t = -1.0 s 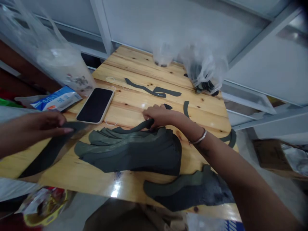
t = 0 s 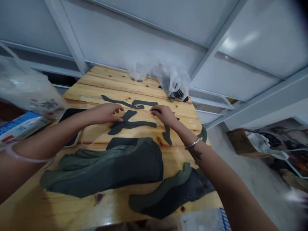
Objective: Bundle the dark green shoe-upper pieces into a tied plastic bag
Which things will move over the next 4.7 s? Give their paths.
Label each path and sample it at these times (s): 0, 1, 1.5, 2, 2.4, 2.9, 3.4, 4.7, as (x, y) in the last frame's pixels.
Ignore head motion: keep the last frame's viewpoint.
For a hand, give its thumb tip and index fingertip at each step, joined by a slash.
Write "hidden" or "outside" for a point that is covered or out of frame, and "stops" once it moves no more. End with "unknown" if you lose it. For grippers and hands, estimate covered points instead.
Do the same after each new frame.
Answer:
dark shoe-upper strip with white swoosh: (123, 103) (123, 103) (123, 103) (123, 103) (123, 103) (132, 106) hidden (184, 207)
dark tapered shoe-upper strip: (122, 122) (123, 117) (90, 75) (115, 121) stops
left hand: (124, 119)/(123, 112) (126, 118)/(121, 117) (98, 86)/(97, 84) unknown
right hand: (152, 112)/(149, 112) (186, 140)/(184, 141) (197, 192)/(192, 191) (251, 196)/(238, 208) (235, 182)/(225, 192) (236, 184)/(225, 194) (246, 194)/(230, 199) (166, 206)/(164, 198)

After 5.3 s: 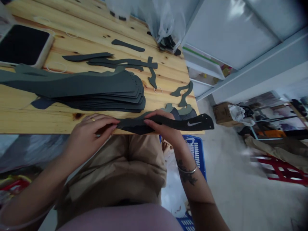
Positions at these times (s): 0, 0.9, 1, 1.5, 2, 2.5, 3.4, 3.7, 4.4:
dark shoe-upper strip with white swoosh: (163, 120) (155, 121) (156, 122) (155, 121) (148, 123) (154, 119) (164, 115) stops
left hand: (117, 126)/(120, 124) (117, 126)/(119, 123) (117, 126)/(119, 123) (114, 128)/(121, 130) (119, 130)/(121, 130) (126, 124)/(123, 125) (169, 118)/(163, 119) (167, 118)/(163, 119) (167, 116)/(163, 116)
right hand: (144, 122)/(144, 120) (140, 124)/(140, 123) (140, 124)/(140, 122) (140, 124)/(139, 123) (139, 125)/(139, 123) (174, 111)/(175, 107) (180, 119)/(178, 118) (178, 120)/(176, 119) (178, 117)/(175, 116)

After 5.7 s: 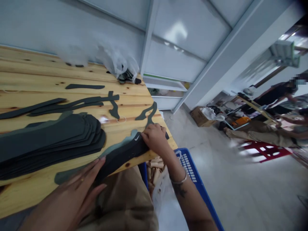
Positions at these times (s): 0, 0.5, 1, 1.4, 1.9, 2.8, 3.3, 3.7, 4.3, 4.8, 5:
dark shoe-upper strip with white swoosh: (120, 151) (125, 146) stops
curved dark green strip with eyelet holes: (146, 111) (145, 114) (137, 106) (126, 154) (127, 153) (127, 152) (126, 152) (126, 152) (121, 156) (134, 149) (138, 146)
right hand: (143, 133)/(143, 136) (135, 112)/(141, 108) (133, 111)/(137, 112) (104, 167)/(105, 159) (108, 165)/(105, 160) (115, 157)/(113, 155) (116, 157)/(114, 154) (117, 157)/(114, 155) (117, 158)/(116, 155) (142, 137)/(143, 131) (142, 135)/(142, 129)

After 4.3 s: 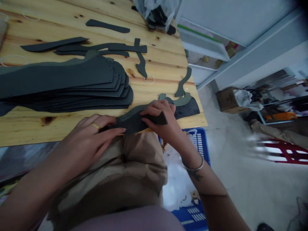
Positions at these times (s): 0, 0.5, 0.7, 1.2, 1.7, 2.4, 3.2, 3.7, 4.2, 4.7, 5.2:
dark tapered shoe-upper strip: (54, 44) (54, 44) (54, 44) (54, 44) (54, 44) (54, 44) (59, 49) (119, 96) (168, 148) (158, 123) (155, 130)
curved dark green strip with eyelet holes: (147, 117) (162, 114) (167, 112) (169, 113) (168, 114) (158, 115) (151, 118) stops
left hand: (113, 135)/(124, 131) (153, 116)/(155, 110) (162, 114)/(163, 110) (164, 117)/(160, 116) (161, 116)/(159, 117) (145, 134)/(152, 116) (113, 130)/(125, 125) (73, 105)/(102, 104) (145, 141)/(144, 139) (127, 133)/(129, 128) (124, 132)/(127, 122)
right hand: (144, 118)/(142, 115) (173, 103)/(174, 96) (174, 100)/(174, 93) (178, 112)/(175, 110) (178, 112)/(174, 111) (172, 105)/(170, 110) (75, 36)/(75, 41) (153, 90)/(138, 80) (167, 146)/(160, 135) (150, 121)/(152, 118) (150, 135)/(153, 120)

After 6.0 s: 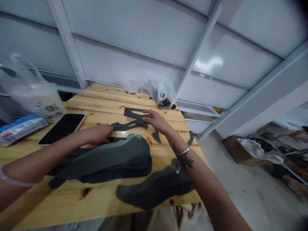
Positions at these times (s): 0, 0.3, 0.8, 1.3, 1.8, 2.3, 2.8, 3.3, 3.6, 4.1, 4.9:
dark tapered shoe-upper strip: (140, 116) (133, 121) stops
wide dark curved shoe-upper strip: (115, 139) (116, 128) (138, 139) (157, 164) (178, 192) (173, 189) (172, 189) (172, 187) (183, 185) (175, 182) (174, 181)
left hand: (110, 141)/(110, 137) (112, 135)/(107, 131) (137, 156)/(128, 151) unknown
right hand: (143, 119)/(142, 113) (148, 136)/(146, 130) (153, 154)/(147, 148) outside (178, 193)/(179, 188) (173, 191)/(173, 186) (172, 190)/(173, 185) (176, 189)/(178, 181) (194, 186)/(194, 171) (189, 170)/(187, 164) (186, 171)/(186, 167)

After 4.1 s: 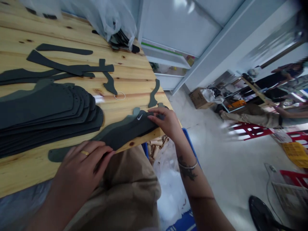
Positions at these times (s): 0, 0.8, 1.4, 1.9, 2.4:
dark shoe-upper strip with white swoosh: (120, 127) (120, 127) (120, 127) (127, 128) (110, 137)
wide dark curved shoe-upper strip: (135, 130) (134, 130) (136, 129) (138, 131) (126, 138)
small stack of green and black shoe uppers: (118, 133) (118, 133) (118, 133) (125, 136) (110, 144)
left hand: (112, 154)/(112, 151) (111, 156)/(112, 152) (117, 138)/(120, 125) (116, 140)/(121, 119) (95, 150)/(98, 126)
right hand: (148, 116)/(147, 111) (147, 119)/(147, 115) (146, 122)/(147, 118) (158, 113)/(153, 111) (148, 121)/(143, 125)

